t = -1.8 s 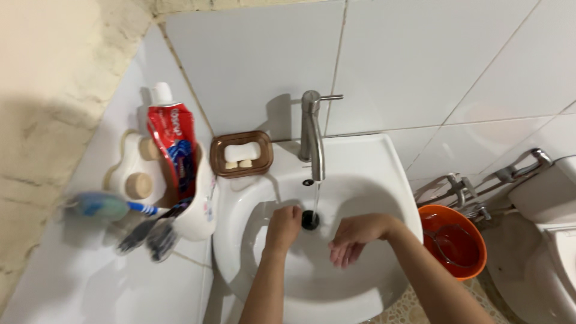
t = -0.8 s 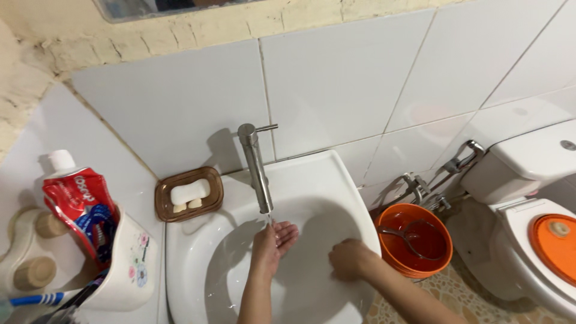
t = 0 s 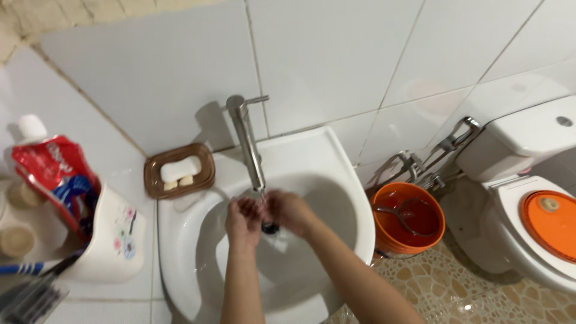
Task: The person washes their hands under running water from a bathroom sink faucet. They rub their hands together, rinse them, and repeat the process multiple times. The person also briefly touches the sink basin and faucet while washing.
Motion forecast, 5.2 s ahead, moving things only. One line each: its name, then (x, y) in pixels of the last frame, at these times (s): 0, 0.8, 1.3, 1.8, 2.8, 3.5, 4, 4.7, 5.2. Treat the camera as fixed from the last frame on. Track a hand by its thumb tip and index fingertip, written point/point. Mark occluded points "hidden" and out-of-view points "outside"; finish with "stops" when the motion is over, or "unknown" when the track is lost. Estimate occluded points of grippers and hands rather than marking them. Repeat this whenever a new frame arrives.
left hand: (233, 198)/(247, 200) (270, 196)/(275, 210) (249, 191)/(256, 202) (272, 188)/(274, 200) (266, 188)/(274, 201) (263, 188)/(272, 191) (266, 185)/(277, 185) (208, 219)/(206, 210) (261, 281)/(254, 283)
right hand: (272, 191)/(263, 198) (324, 242)/(328, 207) (272, 189)/(269, 208) (298, 168)/(301, 165) (331, 241)/(331, 212) (285, 203)/(284, 217) (268, 191)/(260, 205) (293, 209)/(291, 205) (293, 210)/(293, 207)

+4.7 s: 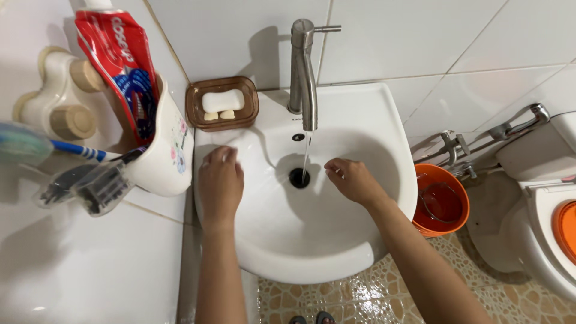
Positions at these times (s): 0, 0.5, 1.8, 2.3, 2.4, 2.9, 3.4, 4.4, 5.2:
left hand: (240, 164)/(238, 155) (285, 237)/(276, 238) (302, 146)/(319, 149) (296, 144)/(310, 146) (297, 143)/(306, 139) (303, 139)/(318, 143) (290, 142)/(311, 140) (300, 140)/(317, 139) (300, 139)/(311, 136)
right hand: (329, 171)/(327, 167) (329, 171)/(328, 169) (333, 207)/(329, 215) (321, 149)/(315, 148) (313, 136)/(300, 144) (319, 248)/(312, 245) (325, 204)/(316, 207) (325, 165)/(320, 171) (318, 134)/(308, 143)

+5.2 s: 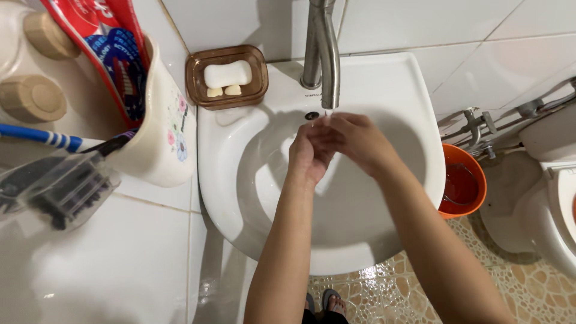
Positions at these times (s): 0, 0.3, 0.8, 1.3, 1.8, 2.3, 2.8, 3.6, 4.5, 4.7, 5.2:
left hand: (310, 122)/(322, 119) (318, 125)/(341, 126) (313, 124)/(332, 125) (309, 124)/(325, 122) (326, 119)/(333, 122) (322, 122)/(335, 124) (302, 123)/(314, 125) (304, 89)/(287, 70) (241, 138)/(248, 138) (251, 140)/(258, 143) (285, 166)/(281, 172)
right hand: (333, 117)/(322, 127) (338, 167)/(327, 190) (331, 233)/(324, 214) (324, 126)/(317, 142) (336, 110)/(327, 121) (390, 70)/(397, 65) (307, 116)/(307, 112) (332, 123)/(316, 129) (290, 166)/(279, 162) (334, 116)/(316, 127) (326, 110)/(314, 132)

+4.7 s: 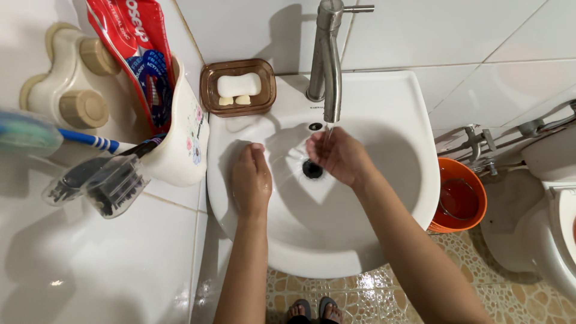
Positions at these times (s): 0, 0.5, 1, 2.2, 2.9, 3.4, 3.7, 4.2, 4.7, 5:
left hand: (256, 148)/(262, 151) (287, 173)/(283, 179) (288, 179)/(286, 180) (277, 168)/(276, 170) (263, 152)/(266, 162) (265, 154)/(266, 166) (266, 156)/(268, 164) (304, 137)/(320, 141) (324, 125)/(349, 125) (300, 130)/(320, 131)
right hand: (334, 128)/(316, 138) (326, 123)/(314, 143) (325, 122)/(317, 137) (328, 141)/(314, 148) (333, 139)/(317, 138) (327, 137)/(313, 142) (298, 194)/(285, 198) (317, 213)/(316, 205) (317, 218)/(319, 209) (318, 203)/(317, 196)

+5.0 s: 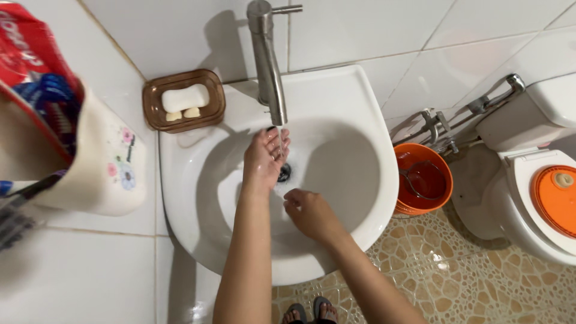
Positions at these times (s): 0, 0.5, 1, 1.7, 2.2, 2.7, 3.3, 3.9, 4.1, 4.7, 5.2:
left hand: (260, 132)/(282, 131) (252, 137)/(271, 132) (260, 135)/(279, 131) (270, 133)/(286, 132) (266, 133)/(286, 130) (268, 134)/(285, 132) (271, 135)/(279, 127) (222, 152)/(172, 138) (236, 162)/(185, 139) (224, 164)/(227, 163) (230, 170)/(235, 170)
right hand: (286, 205)/(285, 197) (288, 123)/(277, 136) (295, 118)/(286, 130) (315, 122)/(310, 116) (296, 99)/(297, 72) (363, 172)/(381, 140) (287, 125)/(273, 129) (269, 137)/(265, 153) (268, 138)/(263, 153) (256, 167)/(246, 181) (254, 199)/(254, 217)

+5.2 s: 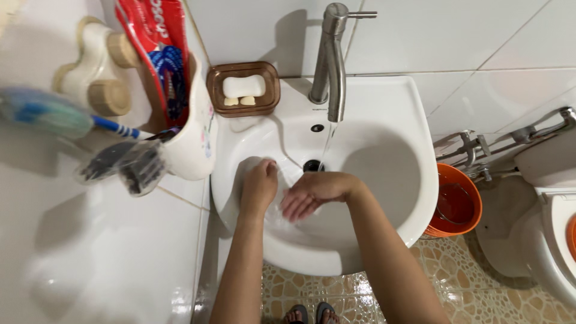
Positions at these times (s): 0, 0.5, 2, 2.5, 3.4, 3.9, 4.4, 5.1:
left hand: (271, 163)/(274, 164) (274, 157)/(277, 160) (340, 165)/(348, 189) (272, 222)/(269, 215) (307, 142)/(309, 140) (313, 144)/(312, 146) (311, 145)/(310, 150) (307, 138)/(312, 152)
right hand: (292, 192)/(290, 209) (296, 174)/(294, 193) (364, 174)/(358, 171) (365, 177)/(359, 176) (344, 234)/(342, 235) (365, 150)/(409, 115) (332, 157)/(344, 114) (323, 142)/(313, 150)

